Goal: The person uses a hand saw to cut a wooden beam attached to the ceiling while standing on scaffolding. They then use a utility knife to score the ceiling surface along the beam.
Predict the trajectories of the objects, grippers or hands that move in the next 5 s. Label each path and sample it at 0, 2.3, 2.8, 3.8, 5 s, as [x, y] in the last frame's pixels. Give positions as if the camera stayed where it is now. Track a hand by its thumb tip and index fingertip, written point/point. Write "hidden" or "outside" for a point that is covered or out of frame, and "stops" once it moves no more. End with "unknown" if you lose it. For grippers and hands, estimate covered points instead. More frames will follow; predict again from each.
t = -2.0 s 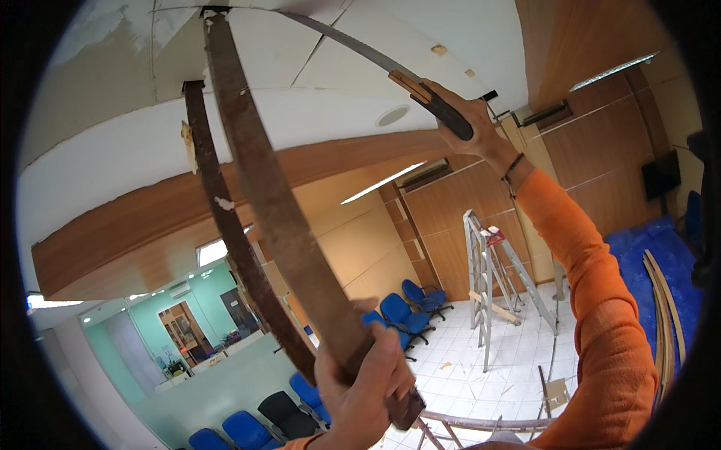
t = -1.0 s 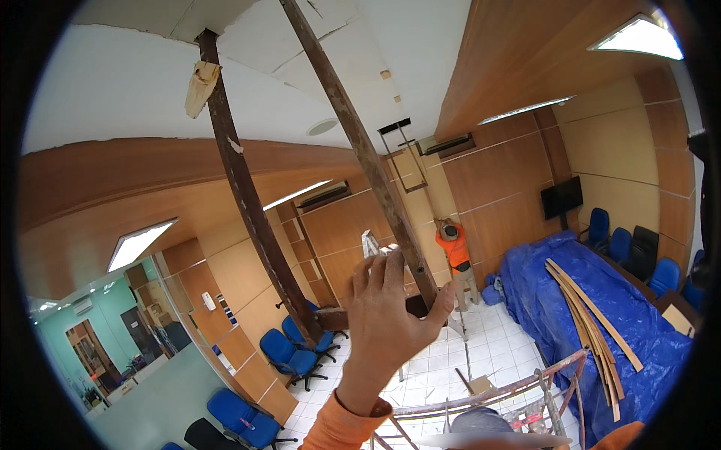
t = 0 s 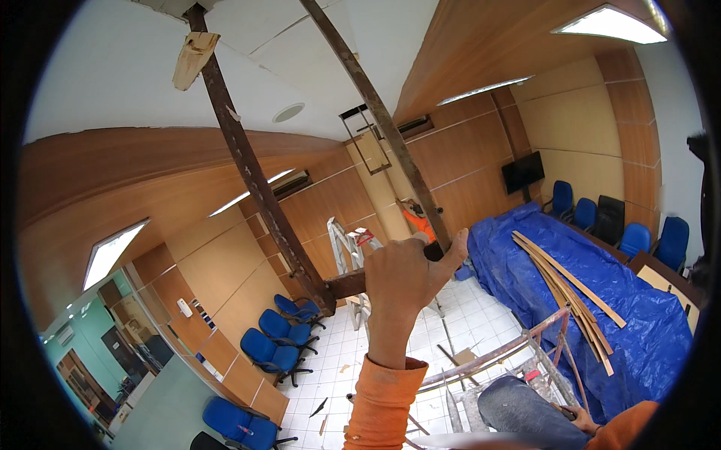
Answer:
hand saw with wooden handle: [555, 399] [555, 411] [561, 284] hidden hidden
red utility knife: [532, 375] [532, 375] [522, 365] [325, 66] [298, 16]
right hand: [549, 432]/[559, 408] outside/[553, 439] [519, 400]/[517, 390] [348, 68]/[352, 65] [314, 25]/[321, 22]

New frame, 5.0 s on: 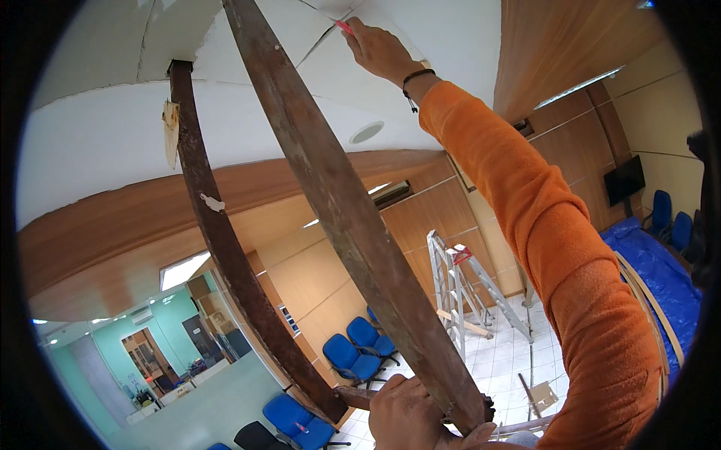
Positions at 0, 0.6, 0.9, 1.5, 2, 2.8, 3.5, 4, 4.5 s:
red utility knife: [345, 27] [341, 22] [344, 20] [333, 24] [467, 193] [340, 20] [472, 160] [351, 34] [347, 21]
left hand: [492, 422]/[444, 399] [497, 423]/[452, 398] [505, 429]/[459, 401] [498, 426]/[450, 399] [500, 428]/[453, 401] [517, 414]/[472, 396] [509, 412]/[464, 395] [502, 415]/[458, 405] [499, 407]/[460, 397]
right hand: [346, 37]/[356, 32] [341, 34]/[353, 32] [340, 32]/[353, 31] [343, 33]/[354, 33] [463, 189]/[469, 185] [340, 30]/[355, 30] [462, 156]/[472, 161] [344, 40]/[362, 41] [341, 31]/[362, 32]

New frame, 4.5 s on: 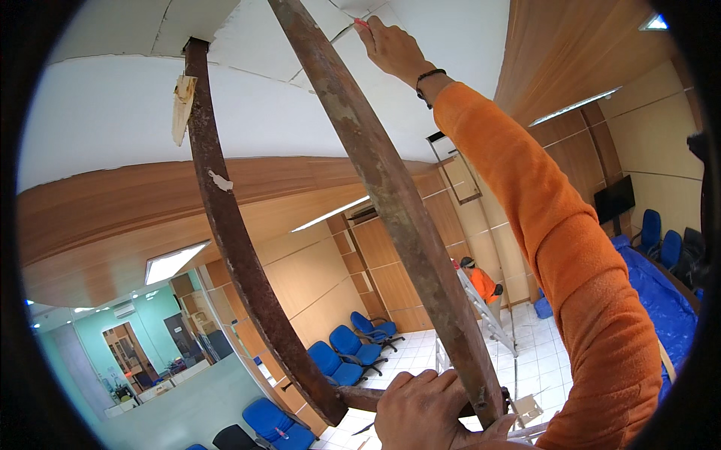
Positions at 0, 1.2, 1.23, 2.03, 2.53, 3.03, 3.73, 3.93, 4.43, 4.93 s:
red utility knife: [360, 24] [369, 28] [367, 27] [362, 29] [432, 122] [368, 35] [361, 26] stops
left hand: [509, 402]/[466, 396] [518, 407]/[477, 396] [517, 408]/[476, 396] [495, 410]/[448, 401] [511, 401]/[464, 397] [507, 403]/[467, 394] [512, 410]/[471, 399] [506, 409]/[465, 399] stops
right hand: [357, 31]/[376, 35] [368, 40]/[385, 41] [366, 38]/[383, 40] [357, 36]/[376, 41] [415, 116]/[425, 119] [366, 44]/[385, 48] [356, 31]/[377, 40] [356, 31]/[376, 38] [355, 32]/[375, 36] [352, 32]/[370, 36]

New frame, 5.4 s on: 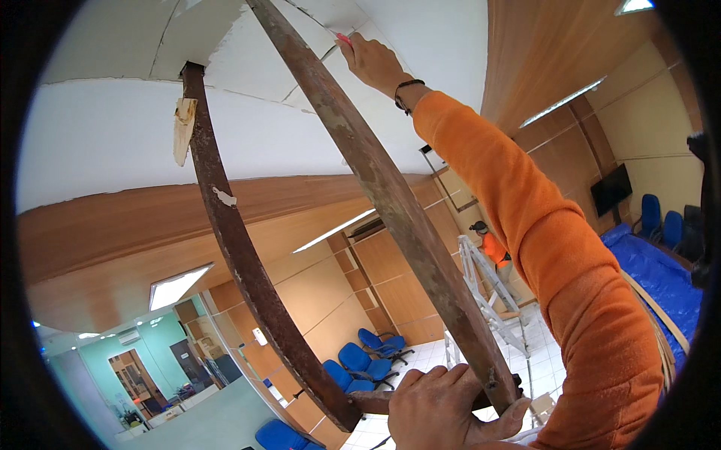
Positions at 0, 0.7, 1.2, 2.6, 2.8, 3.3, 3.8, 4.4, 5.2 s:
red utility knife: [344, 39] [346, 44] [345, 40] [347, 40] [345, 41] [470, 144] [352, 44] [344, 39] [364, 52]
left hand: [519, 398]/[472, 397] [532, 381]/[481, 384] [534, 398]/[480, 394] [528, 389]/[484, 386] [528, 388]/[481, 388] [538, 384]/[483, 387] [521, 391]/[482, 392] [525, 397]/[477, 396] [523, 392]/[473, 395]
right hand: [338, 45]/[356, 50] [342, 45]/[361, 56] [350, 54]/[366, 60] [341, 46]/[361, 50] [341, 48]/[361, 51] [465, 140]/[475, 140] [348, 52]/[368, 57] [343, 51]/[361, 53] [361, 61]/[381, 66]

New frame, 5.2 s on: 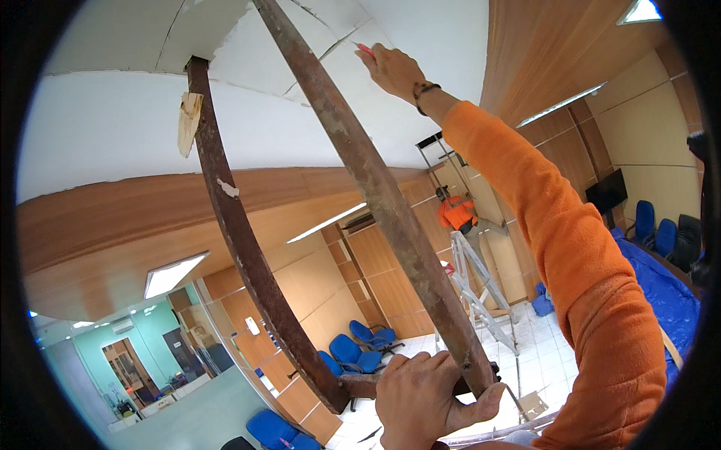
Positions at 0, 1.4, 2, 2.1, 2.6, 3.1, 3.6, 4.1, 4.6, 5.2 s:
red utility knife: [365, 49] [348, 41] [346, 35] [344, 35] [341, 37] [473, 173] [348, 41] stops
left hand: [503, 383]/[457, 383] [499, 389]/[451, 384] [500, 389]/[450, 385] [500, 389]/[450, 385] [490, 397]/[438, 392] [505, 377]/[463, 380] [501, 380]/[467, 377] [496, 383]/[456, 382] [492, 381]/[452, 381] [507, 371]/[465, 372]
right hand: [361, 58]/[380, 63] [341, 46]/[361, 53] [340, 42]/[359, 46] [339, 41]/[357, 46] [344, 47]/[359, 49] [471, 176]/[476, 180] [342, 49]/[364, 55] stops

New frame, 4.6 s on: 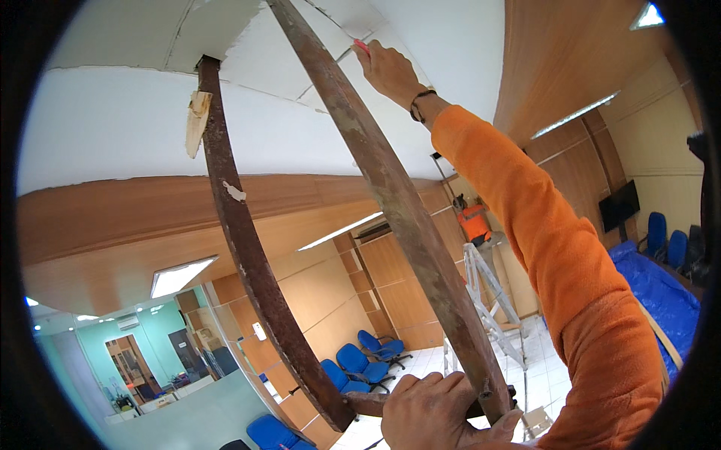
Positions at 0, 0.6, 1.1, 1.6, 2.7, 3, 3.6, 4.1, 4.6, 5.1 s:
red utility knife: [362, 45] [363, 44] [359, 43] [354, 39] [395, 52] [374, 36] stops
left hand: [505, 402]/[462, 401] [521, 392]/[477, 392] [510, 398]/[464, 397] [517, 399]/[469, 398] unknown
right hand: [354, 53]/[374, 60] [356, 51]/[376, 59] [353, 47]/[371, 58] [351, 45]/[367, 57] [382, 56]/[403, 61] [366, 44]/[387, 52] stops

